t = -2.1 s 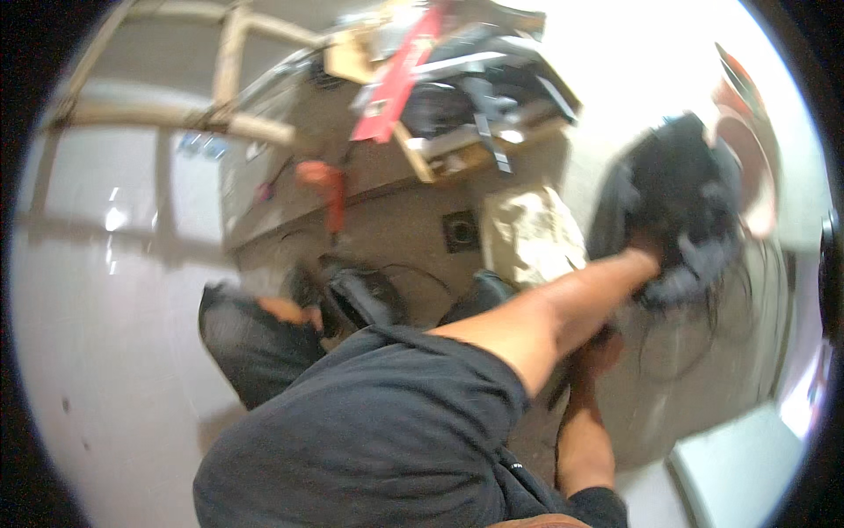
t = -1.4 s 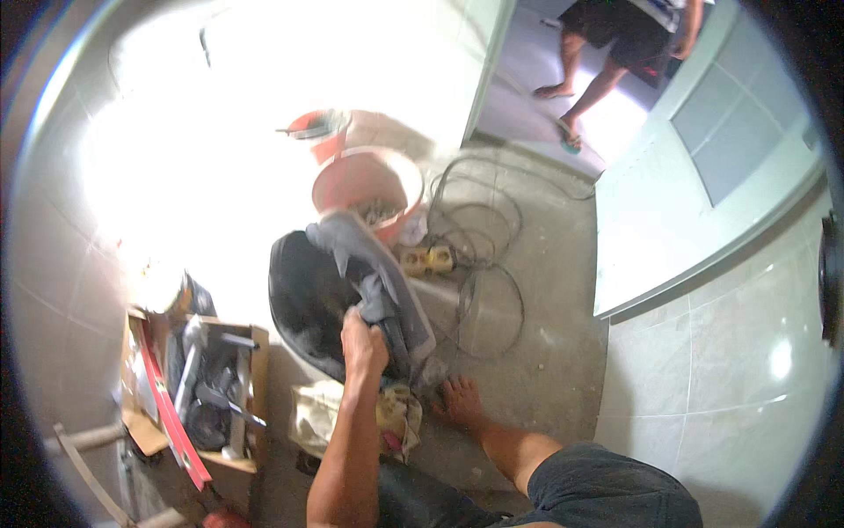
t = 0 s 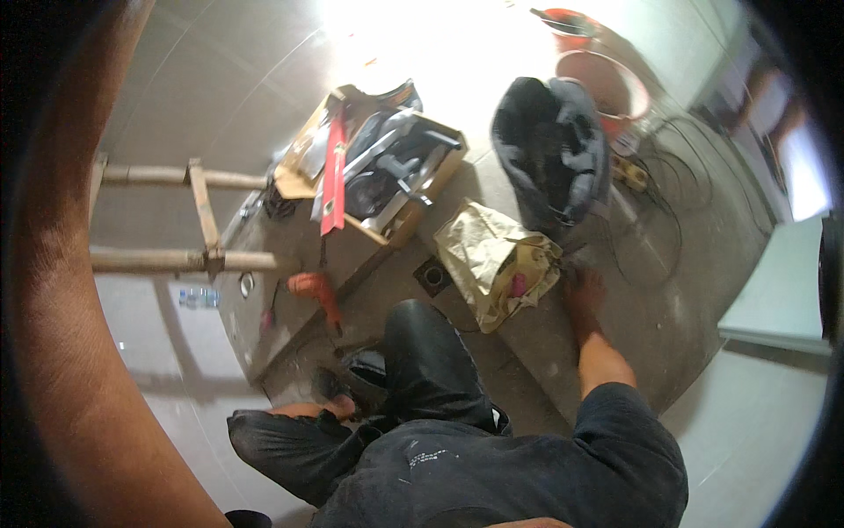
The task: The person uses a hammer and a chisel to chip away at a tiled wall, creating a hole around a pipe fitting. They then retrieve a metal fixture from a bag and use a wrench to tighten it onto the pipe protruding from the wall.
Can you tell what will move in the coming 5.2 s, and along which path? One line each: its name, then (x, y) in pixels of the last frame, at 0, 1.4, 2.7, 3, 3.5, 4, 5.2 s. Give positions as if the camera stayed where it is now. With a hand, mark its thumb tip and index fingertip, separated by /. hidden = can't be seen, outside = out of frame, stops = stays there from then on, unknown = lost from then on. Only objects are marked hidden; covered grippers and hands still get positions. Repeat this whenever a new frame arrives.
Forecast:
steel chisel: hidden (218, 476) outside outside outside outside outside
wooden-handled hatchet: (570, 264) (620, 345) (279, 411) (258, 447) (234, 456) (181, 494) (138, 522)
right hand: (566, 279)/(581, 269) (595, 301)/(605, 307) (287, 421)/(282, 408) (274, 451)/(267, 441) (248, 463)/(244, 454) (187, 502)/(185, 494) outside/(155, 524)

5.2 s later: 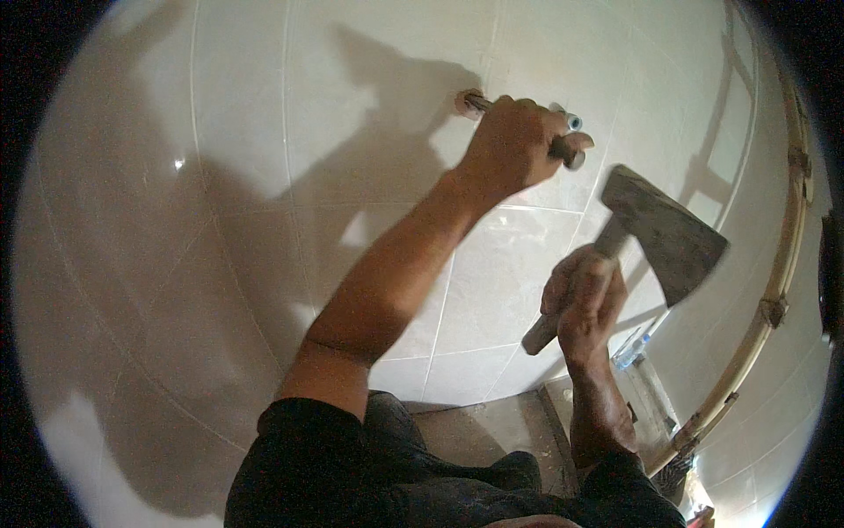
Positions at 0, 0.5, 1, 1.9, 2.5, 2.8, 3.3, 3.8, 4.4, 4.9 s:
steel chisel: (525, 132) hidden hidden hidden hidden hidden (534, 189) (519, 153) (530, 141) (524, 141)
wooden-handled hatchet: (615, 240) (605, 281) (620, 245) (655, 248) (645, 282) (636, 284) (611, 357) (598, 357) (617, 246) (667, 283)
left hand: (565, 145)/(549, 135) (587, 58)/(522, 70) (575, 61)/(523, 74) (582, 68)/(533, 89) (576, 79)/(523, 97) (574, 99)/(528, 118) (558, 212)/(580, 200) (573, 176)/(547, 170) (569, 159)/(568, 151) (573, 161)/(577, 153)
right hand: (599, 254)/(570, 265) (609, 294)/(573, 297) (627, 259)/(588, 254) (692, 102)/(656, 120) (699, 139)/(659, 150) (657, 194)/(631, 194) (608, 366)/(579, 369) (596, 365)/(573, 374) (602, 260)/(585, 260) (643, 296)/(604, 270)

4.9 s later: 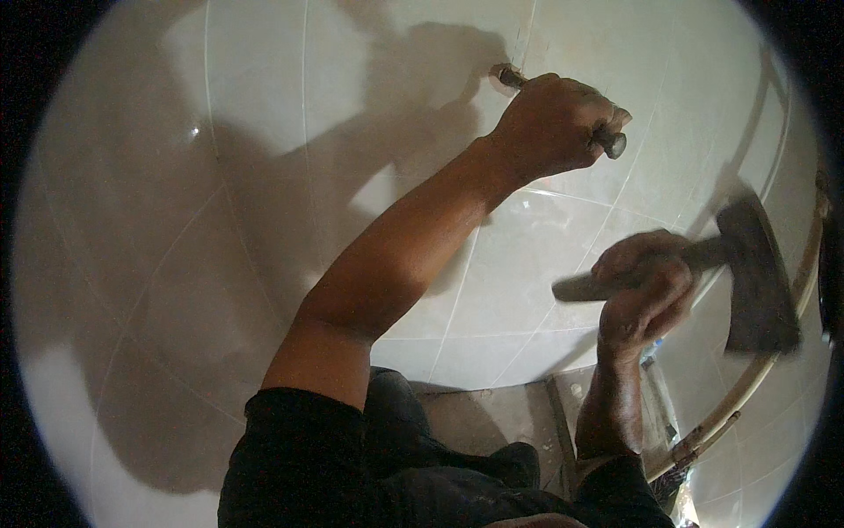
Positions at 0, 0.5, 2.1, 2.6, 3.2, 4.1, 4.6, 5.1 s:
steel chisel: (561, 108) (552, 103) (573, 108) (574, 108) (574, 106) (527, 94) (517, 95) (531, 87)
wooden-handled hatchet: (702, 259) (645, 217) (663, 325) (684, 236) (691, 248) (698, 285) (640, 253) (598, 149)
left hand: (609, 133)/(613, 126) (600, 119)/(602, 114) (614, 134)/(613, 123) (613, 125)/(617, 115) (617, 122)/(612, 118) (586, 83)/(560, 99) (557, 67)/(531, 92) (584, 83)/(566, 82)
right hand: (678, 268)/(637, 242) (632, 234)/(610, 238) (661, 332)/(632, 325) (662, 229)/(628, 225) (679, 222)/(647, 221) (690, 284)/(661, 281) (640, 260)/(613, 260) (587, 170)/(589, 186)

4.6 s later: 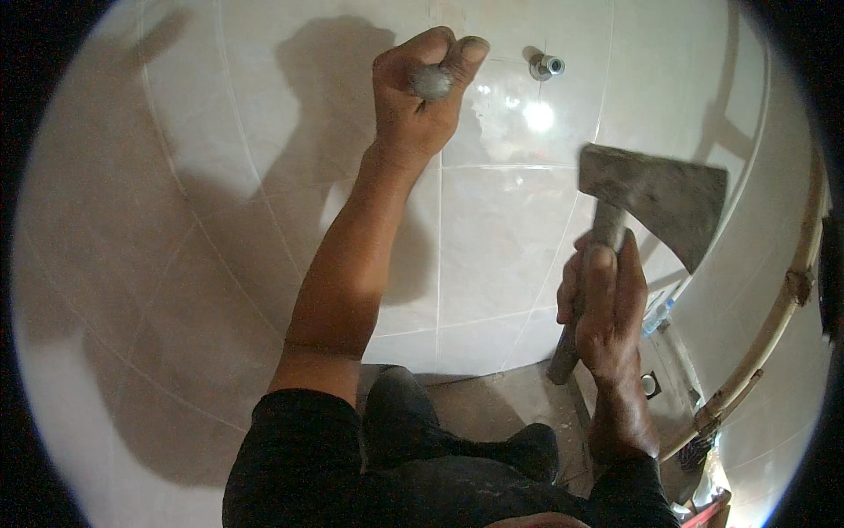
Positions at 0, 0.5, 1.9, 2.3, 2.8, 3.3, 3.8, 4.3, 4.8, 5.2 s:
steel chisel: (430, 82) (458, 66) (516, 84) (509, 72) (510, 60) (520, 54) (509, 60) (473, 47) (458, 70) (466, 70)
wooden-handled hatchet: (609, 231) (534, 120) (629, 342) (624, 334) (678, 192) (732, 250) (628, 173) (652, 327) (605, 288) (610, 250)
left hand: (466, 38)/(448, 73) (515, 47)/(495, 51) (613, 114)/(564, 99) (607, 91)/(567, 86) (581, 66)/(552, 61) (573, 65)/(554, 47) (575, 79)/(566, 65) (512, 45)/(498, 45) outside (562, 4)/(512, 19)
right hand: (606, 241)/(581, 242) (521, 148)/(533, 165) (629, 342)/(610, 350) (625, 341)/(606, 348) (630, 203)/(617, 178) (642, 226)/(627, 219) (609, 193)/(590, 218) (642, 341)/(602, 333) (603, 302)/(572, 301) (620, 258)/(582, 256)

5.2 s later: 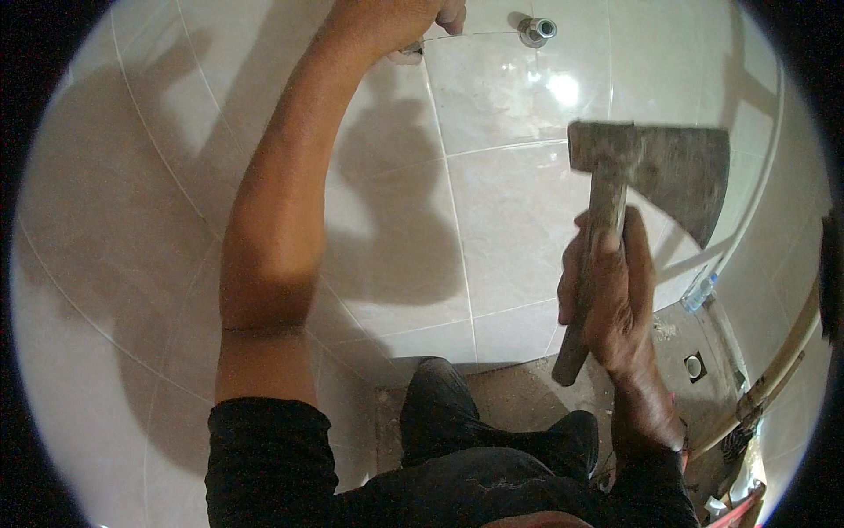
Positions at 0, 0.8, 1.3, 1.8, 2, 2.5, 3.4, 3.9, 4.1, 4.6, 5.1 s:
steel chisel: (414, 45) hidden hidden (462, 120) (461, 113) (486, 72) (487, 33) (411, 7) (413, 28) outside outside
wooden-handled hatchet: (609, 214) (688, 146) (641, 105) (681, 287) (658, 296) (644, 286) (614, 110) (676, 215) (642, 196) (727, 160) (593, 53)
left hand: outside outside outside (524, 170)/(502, 156) (531, 161)/(500, 147) (563, 101)/(520, 87) (559, 34)/(553, 28) outside outside (566, 9)/outside (553, 10)/(489, 20)

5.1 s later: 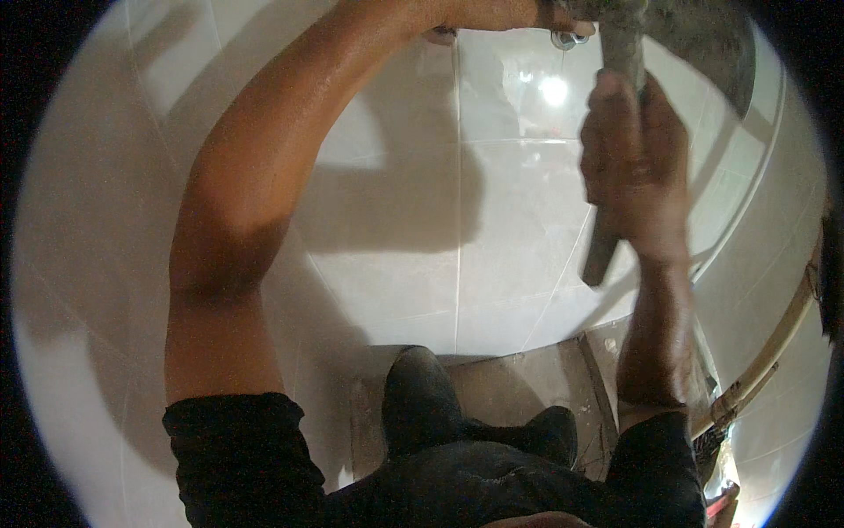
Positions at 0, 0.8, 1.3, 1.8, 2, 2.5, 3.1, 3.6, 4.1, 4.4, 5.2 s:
steel chisel: (554, 11) hidden hidden (496, 35) (475, 89) (465, 95) (469, 101) (476, 83) (477, 77) (492, 60) (447, 23)
wooden-handled hatchet: (625, 77) (719, 249) (672, 198) (627, 109) (727, 269) (636, 274) (570, 226) (570, 215) (574, 197) (593, 187) (639, 184)
left hand: (588, 28)/(527, 25) outside outside (527, 37)/(500, 51) (525, 134)/(508, 120) (524, 140)/(494, 125) (522, 145)/(497, 129) (533, 129)/(519, 110) (532, 117)/(547, 95) (539, 57)/(534, 42) outside
right hand: (637, 89)/(606, 110) (718, 253)/(662, 245) (746, 73)/(679, 37) (627, 123)/(603, 139) (714, 268)/(671, 244) (630, 291)/(597, 279) (528, 235)/(528, 237) (535, 238)/(543, 239) (561, 222)/(560, 221) (574, 203)/(555, 217) (652, 191)/(598, 186)

